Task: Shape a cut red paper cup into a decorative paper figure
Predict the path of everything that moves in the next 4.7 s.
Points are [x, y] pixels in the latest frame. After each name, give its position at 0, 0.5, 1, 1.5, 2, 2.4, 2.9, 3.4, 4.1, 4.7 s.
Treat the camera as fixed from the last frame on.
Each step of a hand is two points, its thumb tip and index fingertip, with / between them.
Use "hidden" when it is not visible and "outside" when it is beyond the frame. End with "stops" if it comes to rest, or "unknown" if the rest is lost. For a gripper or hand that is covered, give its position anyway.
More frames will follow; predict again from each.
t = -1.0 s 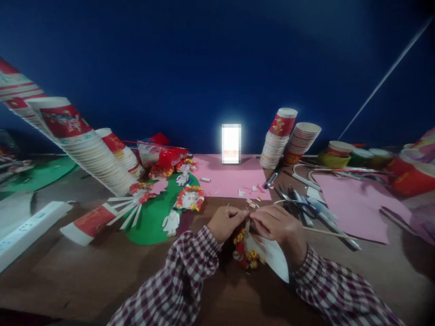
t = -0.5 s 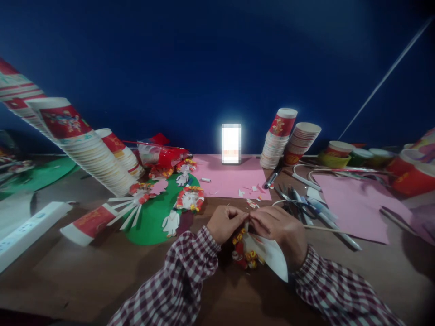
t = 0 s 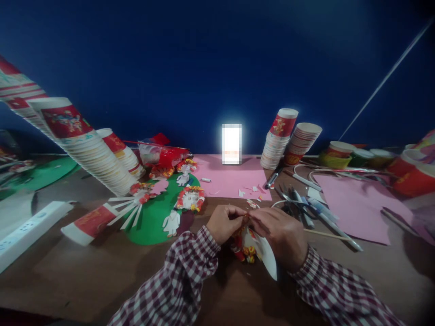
cut red paper cup with curled strips: [253, 247] [253, 247] [254, 246] [255, 247] [255, 245] [252, 244] [250, 244] [252, 242] [252, 242] [246, 236]
left hand: [249, 218]/[252, 218] [250, 219]/[251, 216] [248, 216]/[250, 225] [249, 215]/[249, 222] [248, 217]/[250, 219] [247, 219]/[247, 217] [248, 221]/[242, 201] [250, 215]/[251, 211] [248, 213]/[249, 224] [247, 215]/[248, 216]

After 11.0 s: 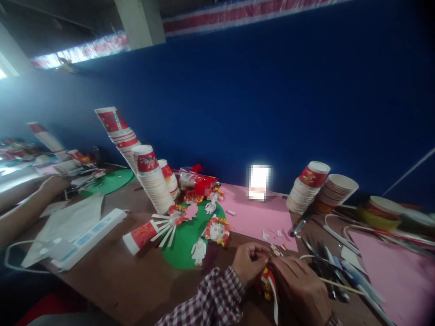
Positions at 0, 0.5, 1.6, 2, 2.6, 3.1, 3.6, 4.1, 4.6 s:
cut red paper cup with curled strips: [269, 283] [268, 281] [266, 275] [271, 272] [276, 277] [264, 287] [266, 290] [275, 306] [274, 324]
thin wooden stick: [324, 280] [324, 280] [322, 270] [325, 276] [304, 277] [283, 304] [293, 297] [294, 266] [353, 318]
left hand: [270, 260]/[270, 253] [270, 261]/[269, 252] [268, 254]/[265, 246] [266, 251]/[265, 248] [278, 267]/[275, 256] [266, 251]/[265, 251] [270, 257]/[269, 257] [278, 274]/[280, 261] [280, 277]/[283, 264]
right hand: [281, 273]/[272, 260] [279, 272]/[271, 259] [292, 264]/[287, 253] [289, 282]/[292, 261] [295, 273]/[291, 258] [286, 303]/[274, 291] [297, 302]/[280, 276] [293, 271]/[289, 264] [289, 273]/[284, 266]

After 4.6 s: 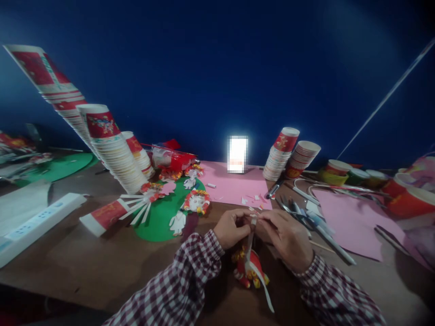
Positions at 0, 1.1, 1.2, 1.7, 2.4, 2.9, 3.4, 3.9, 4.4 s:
cut red paper cup with curled strips: [251, 266] [253, 266] [254, 266] [253, 266] [256, 268] stops
left hand: [256, 228]/[259, 218] [254, 220]/[255, 221] [254, 220]/[255, 221] [255, 221]/[257, 222] [253, 219]/[255, 228] [252, 218]/[254, 229] [253, 220]/[254, 228] [254, 225]/[257, 228] [254, 220]/[253, 230]

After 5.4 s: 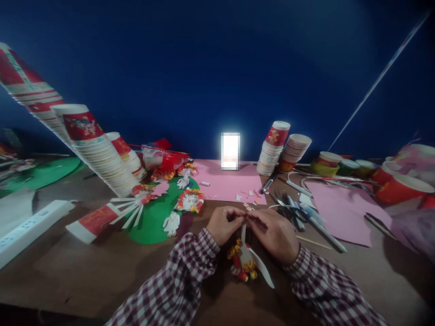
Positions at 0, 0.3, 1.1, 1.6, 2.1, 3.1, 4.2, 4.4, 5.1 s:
cut red paper cup with curled strips: [247, 261] [246, 260] [249, 254] [247, 257] [249, 259] [251, 253] [251, 252] [249, 253] [248, 250]
left hand: [246, 218]/[247, 216] [246, 221]/[244, 207] [247, 220]/[249, 221] [245, 221]/[246, 224] [245, 216]/[244, 226] [246, 219]/[247, 219] [246, 215]/[246, 226] [245, 216]/[245, 226] [246, 221]/[245, 214]

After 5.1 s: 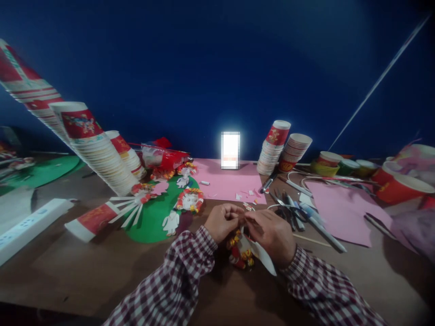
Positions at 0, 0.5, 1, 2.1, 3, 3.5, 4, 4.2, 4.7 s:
cut red paper cup with curled strips: [247, 249] [247, 245] [247, 246] [246, 241] [245, 242] [244, 244] [243, 242] [241, 241] [239, 243]
thin wooden stick: [298, 236] [299, 234] [299, 233] [299, 226] [301, 228] [298, 228] [296, 225] [296, 225] [291, 221]
left hand: [246, 220]/[245, 213] [246, 218]/[245, 212] [245, 216]/[244, 217] [245, 216]/[243, 212] [243, 219]/[245, 222] [242, 221]/[243, 226] [239, 223]/[241, 222] [238, 222]/[239, 222] [235, 225]/[236, 224]

